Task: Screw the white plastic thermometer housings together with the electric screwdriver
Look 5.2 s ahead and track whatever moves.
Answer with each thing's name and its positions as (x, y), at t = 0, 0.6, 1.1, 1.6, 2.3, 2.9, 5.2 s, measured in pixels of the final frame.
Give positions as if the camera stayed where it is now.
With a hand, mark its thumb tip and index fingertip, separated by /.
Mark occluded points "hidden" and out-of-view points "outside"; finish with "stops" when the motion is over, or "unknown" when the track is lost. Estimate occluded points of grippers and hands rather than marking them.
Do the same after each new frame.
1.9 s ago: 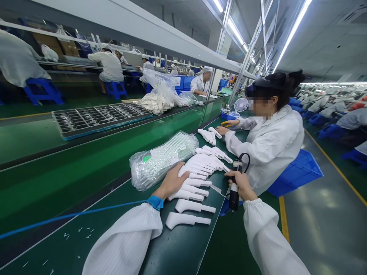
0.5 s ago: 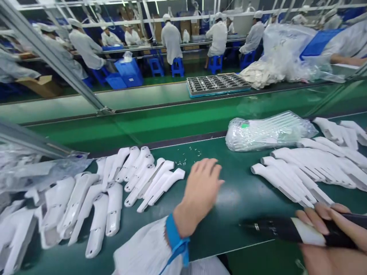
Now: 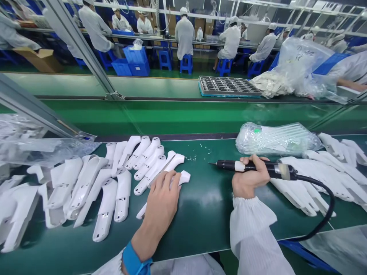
black electric screwdriver: (255, 167) (248, 164) (255, 170) (252, 182) (266, 233) (290, 245) (285, 223)
left hand: (178, 185)/(180, 175) (193, 177)/(192, 166) (187, 168)/(192, 166) (169, 186)/(177, 182) (188, 206)/(191, 211) (179, 181)/(179, 180) (160, 154)/(158, 156)
right hand: (255, 157)/(261, 161) (251, 152)/(255, 158) (270, 154)/(263, 152) (267, 164)/(264, 171) (265, 218)/(276, 218) (296, 238)/(313, 238) (289, 213)/(297, 217)

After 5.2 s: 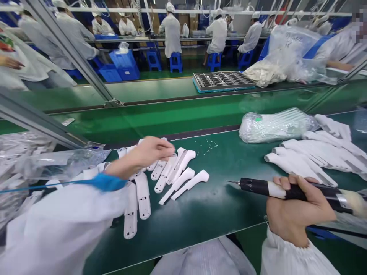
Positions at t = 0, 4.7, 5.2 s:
black electric screwdriver: (295, 192) hidden (310, 225)
white plastic thermometer housing: (192, 184) (192, 184) (201, 181)
left hand: (174, 151)/(172, 152) (211, 195)/(215, 202) (206, 189)/(201, 180)

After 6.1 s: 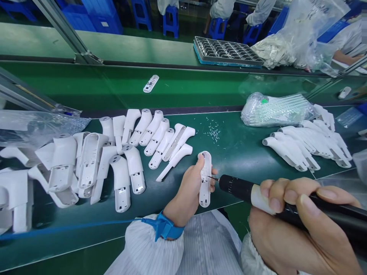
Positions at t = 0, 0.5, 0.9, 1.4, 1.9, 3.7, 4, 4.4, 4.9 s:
black electric screwdriver: (298, 209) (288, 212) (286, 178) (285, 158) (297, 167) hidden hidden (297, 198) (292, 196)
white plastic thermometer housing: (205, 180) (206, 180) (209, 179) (198, 164) (203, 159) (203, 164) (202, 176) (207, 179) (208, 180)
left hand: (205, 152)/(215, 167) (208, 152)/(215, 172) (213, 152)/(215, 174) (198, 168)/(191, 152) (214, 164)/(215, 157) (199, 169)/(199, 172) (206, 154)/(212, 165) (208, 154)/(218, 171) (208, 154)/(217, 173)
right hand: (290, 202)/(324, 200) (275, 202)/(309, 203) unknown

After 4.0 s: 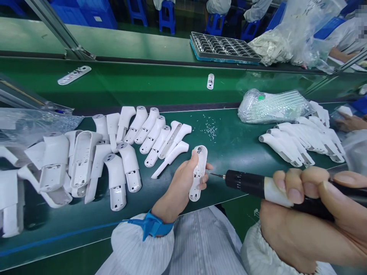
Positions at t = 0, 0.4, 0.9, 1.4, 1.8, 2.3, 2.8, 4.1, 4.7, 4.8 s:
black electric screwdriver: hidden (290, 192) (285, 190) (279, 198) (275, 199) hidden hidden (286, 169) (294, 176) (298, 178)
white plastic thermometer housing: (198, 173) (202, 176) (203, 177) (203, 177) (202, 176) (217, 161) (240, 159) stops
white plastic thermometer housing: (170, 158) (170, 158) (170, 158) (170, 158) (170, 158) (170, 158) (170, 158) (170, 158) (170, 158) (177, 155)
left hand: (202, 151)/(208, 162) (204, 151)/(214, 168) (204, 151)/(213, 170) (204, 151)/(214, 170) (205, 151)/(209, 170) (223, 160)/(218, 171) (227, 158)/(225, 149) (210, 163)/(208, 167) (184, 158)/(174, 151) (178, 161)/(179, 161)

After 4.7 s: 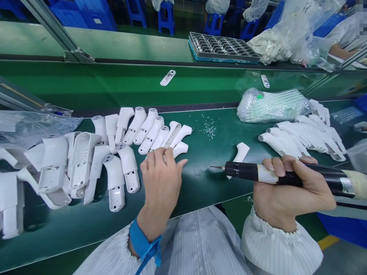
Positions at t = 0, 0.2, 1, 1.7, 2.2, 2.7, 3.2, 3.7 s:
black electric screwdriver: (292, 176) (296, 177) (319, 196) (285, 203) (278, 200) (282, 199) (263, 147) (283, 160)
white plastic thermometer housing: (175, 153) (176, 156) (199, 168) (196, 170) (199, 172) (200, 168) (184, 164) hidden
left hand: (182, 158)/(173, 151) (177, 162)/(178, 161) (204, 175)/(198, 183) (189, 147)/(206, 159) (198, 148)/(209, 161) (207, 152)/(208, 169) (187, 168)/(177, 153) (201, 160)/(201, 151)
right hand: (295, 168)/(303, 166) (303, 171)/(312, 168) (360, 196)/outside (284, 199)/(321, 194) (277, 197)/(308, 197) (277, 195)/(309, 193) (254, 134)/(263, 137) (288, 151)/(299, 152)

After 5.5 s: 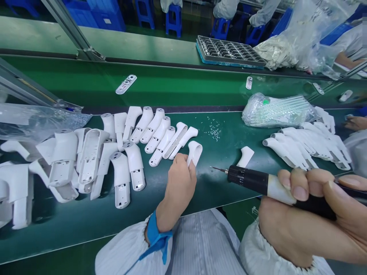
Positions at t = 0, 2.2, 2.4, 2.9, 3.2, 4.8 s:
black electric screwdriver: (304, 195) (351, 180) (316, 159) (278, 148) (294, 164) (306, 201)
white plastic thermometer housing: (193, 157) (266, 157) (264, 163) stops
white plastic thermometer housing: (185, 141) (185, 141) (185, 141) (185, 141) (185, 141) (200, 165)
left hand: (192, 161)/(193, 163) (259, 163)/(253, 151) (234, 165)/(235, 158) (203, 169)/(205, 163) (213, 158)/(215, 150) (197, 147)/(209, 157)
right hand: (330, 194)/(345, 189) outside (312, 145)/(323, 149) (273, 135)/(281, 141) (296, 152)/(306, 154) (324, 200)/(357, 198)

